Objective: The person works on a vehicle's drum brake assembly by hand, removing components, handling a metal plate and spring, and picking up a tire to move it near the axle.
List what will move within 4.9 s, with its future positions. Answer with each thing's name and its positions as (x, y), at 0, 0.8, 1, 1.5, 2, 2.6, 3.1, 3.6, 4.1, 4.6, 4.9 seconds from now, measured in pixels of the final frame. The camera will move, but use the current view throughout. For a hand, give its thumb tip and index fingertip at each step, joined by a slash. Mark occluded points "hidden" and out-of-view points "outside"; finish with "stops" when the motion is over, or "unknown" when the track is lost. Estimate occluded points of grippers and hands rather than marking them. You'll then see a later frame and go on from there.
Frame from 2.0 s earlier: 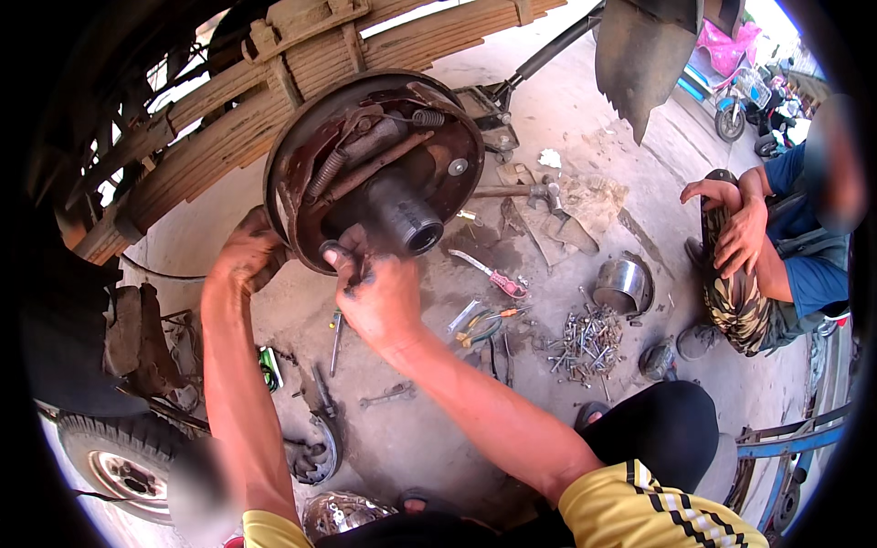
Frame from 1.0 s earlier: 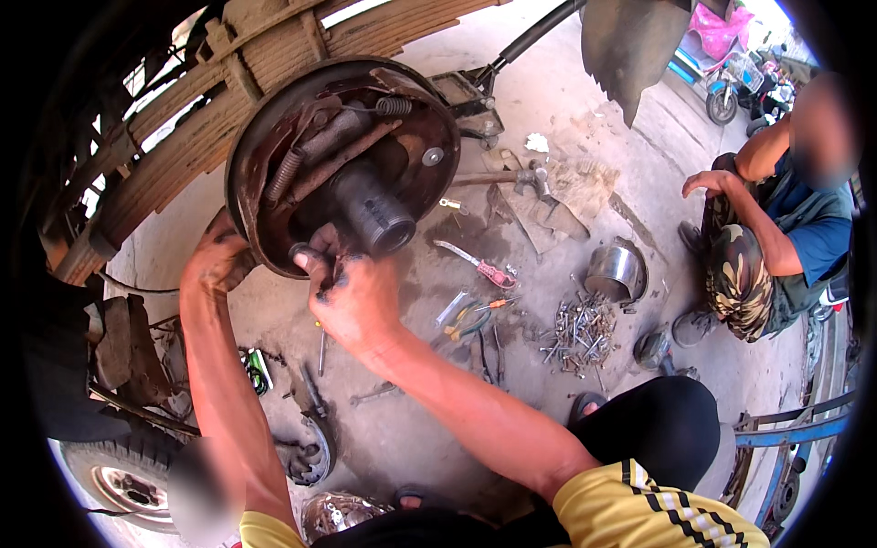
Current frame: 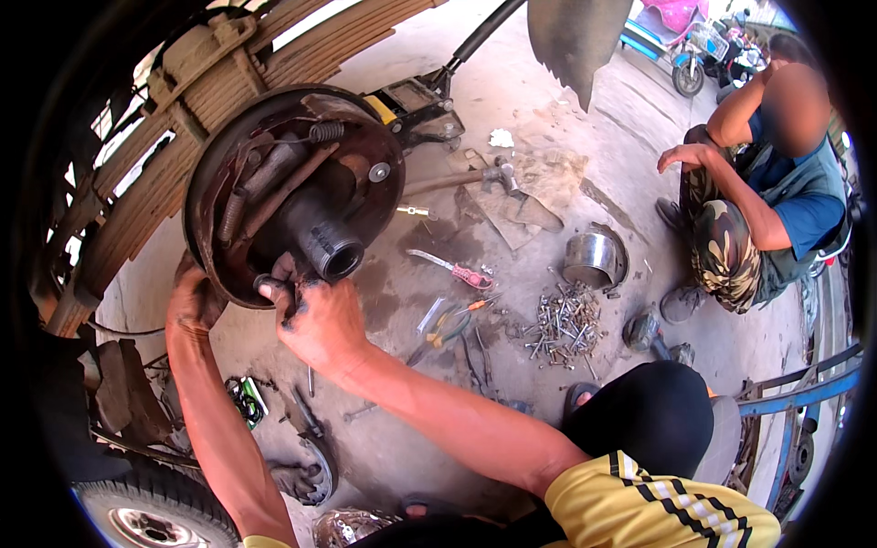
rusty brake shoe assembly with springs: (293, 192) (289, 193) (303, 190) (303, 190) (315, 182) (329, 177) (330, 177) (334, 189) stops
left hand: (212, 257)/(217, 224) (213, 248)/(214, 235) (174, 231)/(183, 217) (183, 289)/(153, 234) (163, 285)/(167, 232) (255, 237)/(202, 212) (238, 214)/(232, 200) (249, 214)/(205, 204) (245, 225)/(213, 189) (228, 229)/(179, 193) (207, 250)/(147, 207)
right hand: (278, 289)/(281, 275) (272, 291)/(273, 276) (291, 321)/(294, 302) (392, 171)/(396, 159) (380, 165)/(384, 141) (336, 164)/(366, 107) (318, 174)/(362, 102) (319, 154)/(371, 83) (308, 152)/(375, 87) (342, 153)/(374, 101) (357, 154)/(384, 103)

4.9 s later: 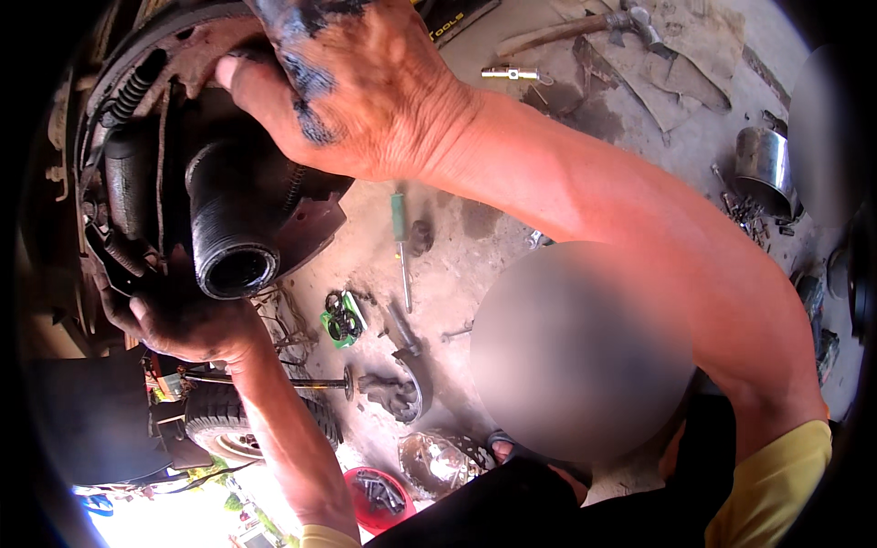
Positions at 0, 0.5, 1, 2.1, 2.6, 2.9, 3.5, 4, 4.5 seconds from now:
rusty brake shoe assembly with springs: (192, 153) (147, 192) (224, 225) (119, 218) (190, 176) (163, 188) (166, 205) (172, 203) (147, 224)
left hand: (149, 278)/(104, 258) (149, 265)/(104, 244) (178, 198)/(119, 168) (170, 261)/(138, 220) (201, 235)/(143, 236) (198, 204)/(127, 217) (210, 206)/(121, 222) (208, 218)/(136, 216) (204, 202)/(147, 212)
right hand: (253, 53)/outside (258, 42)/outside outside (261, 3)/outside outside outside (587, 38)/(569, 10) (459, 112)/(441, 76) (259, 158)/(244, 58)

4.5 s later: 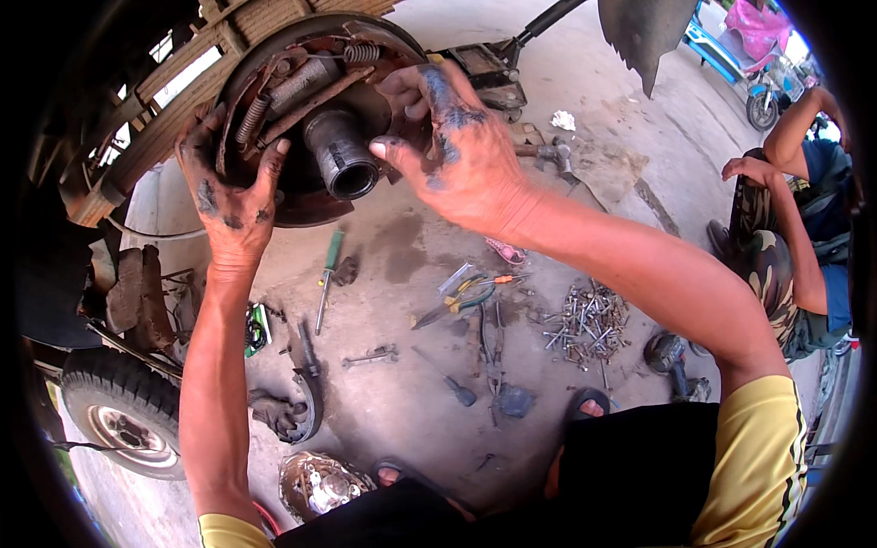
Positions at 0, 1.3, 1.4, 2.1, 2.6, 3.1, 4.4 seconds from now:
rusty brake shoe assembly with springs: (318, 116) (291, 117) (294, 117) (327, 119) (313, 124) (301, 129) (317, 130)
left hand: (280, 142)/(223, 115) (257, 141)/(218, 112) (262, 137)/(210, 113) (273, 119)/(221, 72) unknown
right hand: (381, 140)/(402, 89) (362, 158)/(372, 158) (364, 158)/(372, 157) (482, 114)/(477, 82) (576, 36)/(563, 28) (597, 109)/(599, 117) (551, 188)/(540, 178)

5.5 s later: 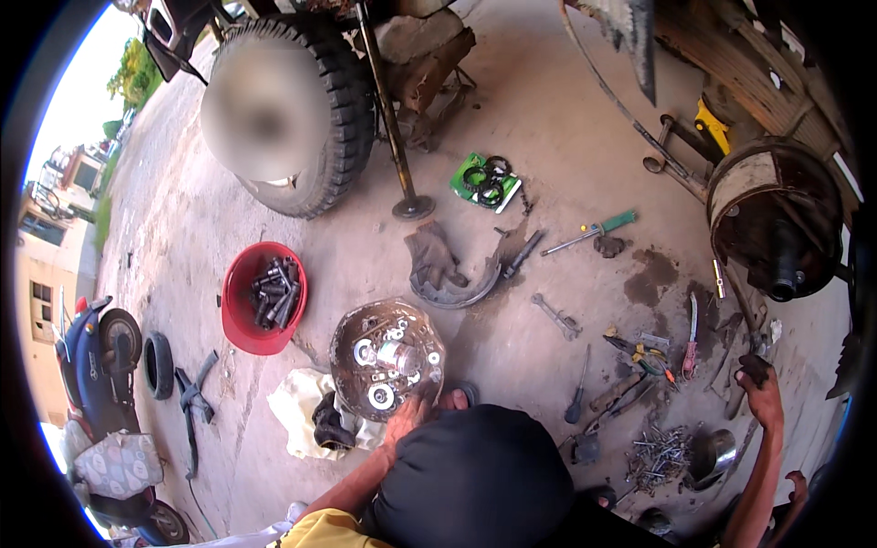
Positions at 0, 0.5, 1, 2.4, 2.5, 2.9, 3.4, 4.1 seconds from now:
rusty brake shoe assembly with springs: (774, 222) (774, 222) (774, 222) (782, 212) (776, 204) (797, 240) (774, 198) (775, 195)
left hand: (434, 416)/(430, 389) (440, 363)/(438, 334) (436, 322)/(428, 294) (770, 174)/(789, 126) (752, 148)/(779, 103) (791, 211)/(806, 147) (715, 90)/(712, 55) (725, 117)/(729, 100)
right hand: (741, 376)/(746, 359) (715, 364)/(724, 369) (770, 321)/(777, 299) (797, 203)/(844, 203) (791, 205)/(841, 200) (800, 229)/(848, 240) (799, 228)/(840, 212) (800, 237)/(840, 227)

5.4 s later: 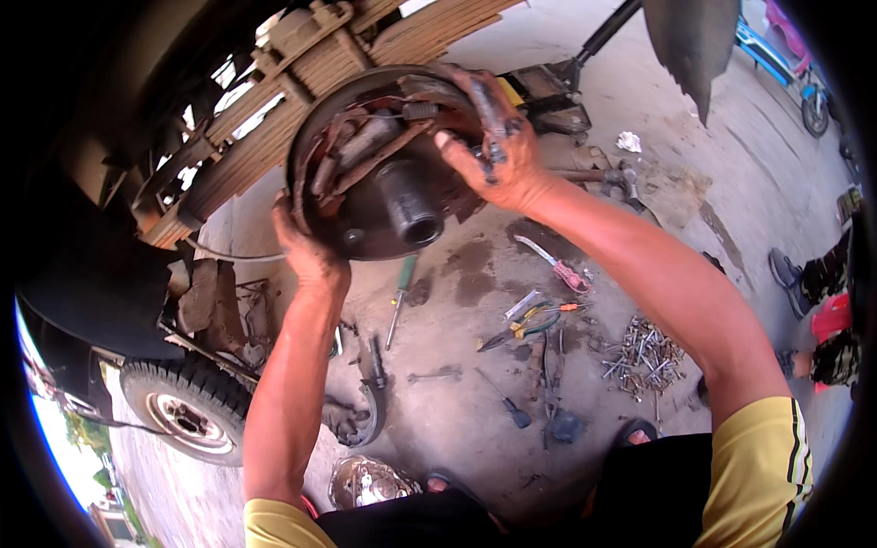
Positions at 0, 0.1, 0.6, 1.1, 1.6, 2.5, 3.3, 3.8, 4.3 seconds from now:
truck tire on white rim: (185, 411) (185, 411) (185, 411) (185, 403) (182, 403) (186, 427) (178, 439) stops
rusty brake shoe assembly with springs: (388, 158) (376, 165) (424, 149) (472, 138) (505, 140) (496, 129) (445, 147) (404, 164) (358, 198)
left hand: (277, 195)/(309, 174) (274, 201)/(295, 183) (314, 315)/(298, 295) (173, 348)/(164, 339) (162, 341)/(152, 327) (148, 415)/(128, 399) (133, 446)/(117, 442) (164, 437)/(147, 429) (162, 425)/(147, 413)
right hand: (443, 139)/(449, 69) (432, 144)/(438, 76) (496, 110)/(493, 63) (534, 106)/(544, 60) (554, 110)/(566, 72) (587, 117)/(549, 100) unknown

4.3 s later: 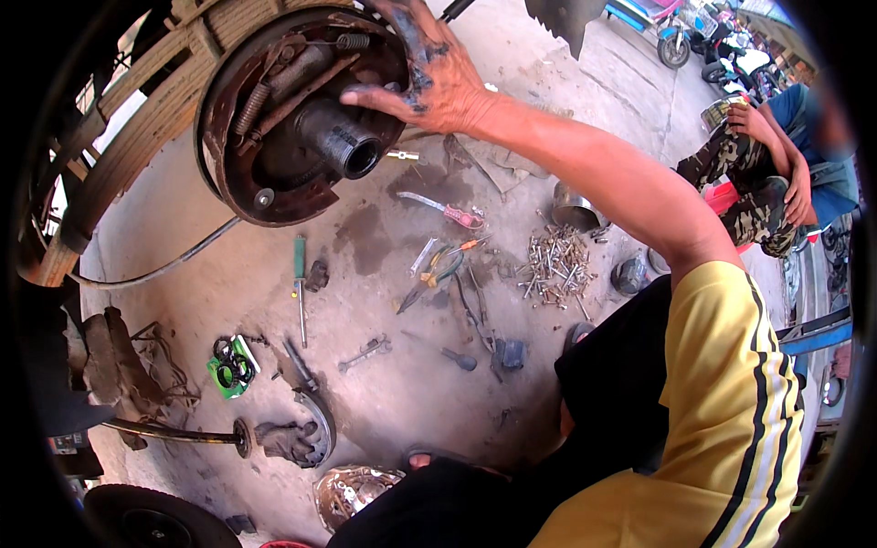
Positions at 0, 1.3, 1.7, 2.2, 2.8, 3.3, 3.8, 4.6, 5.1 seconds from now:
truck tire on white rim: (158, 523) (162, 537) (165, 541) (170, 542) (176, 543) (173, 532) (166, 542) outside (151, 512)
rusty brake shoe assembly with springs: (302, 116) (319, 107) stops
right hand: (354, 90)/(372, 6) (453, 86)/(430, 54) (447, 101)/(421, 72) (388, 133)/(353, 91) (398, 125)/(379, 81) (445, 93)/(417, 53) (454, 88)/(433, 56) (205, 503)/(162, 477) (290, 467)/(256, 445)

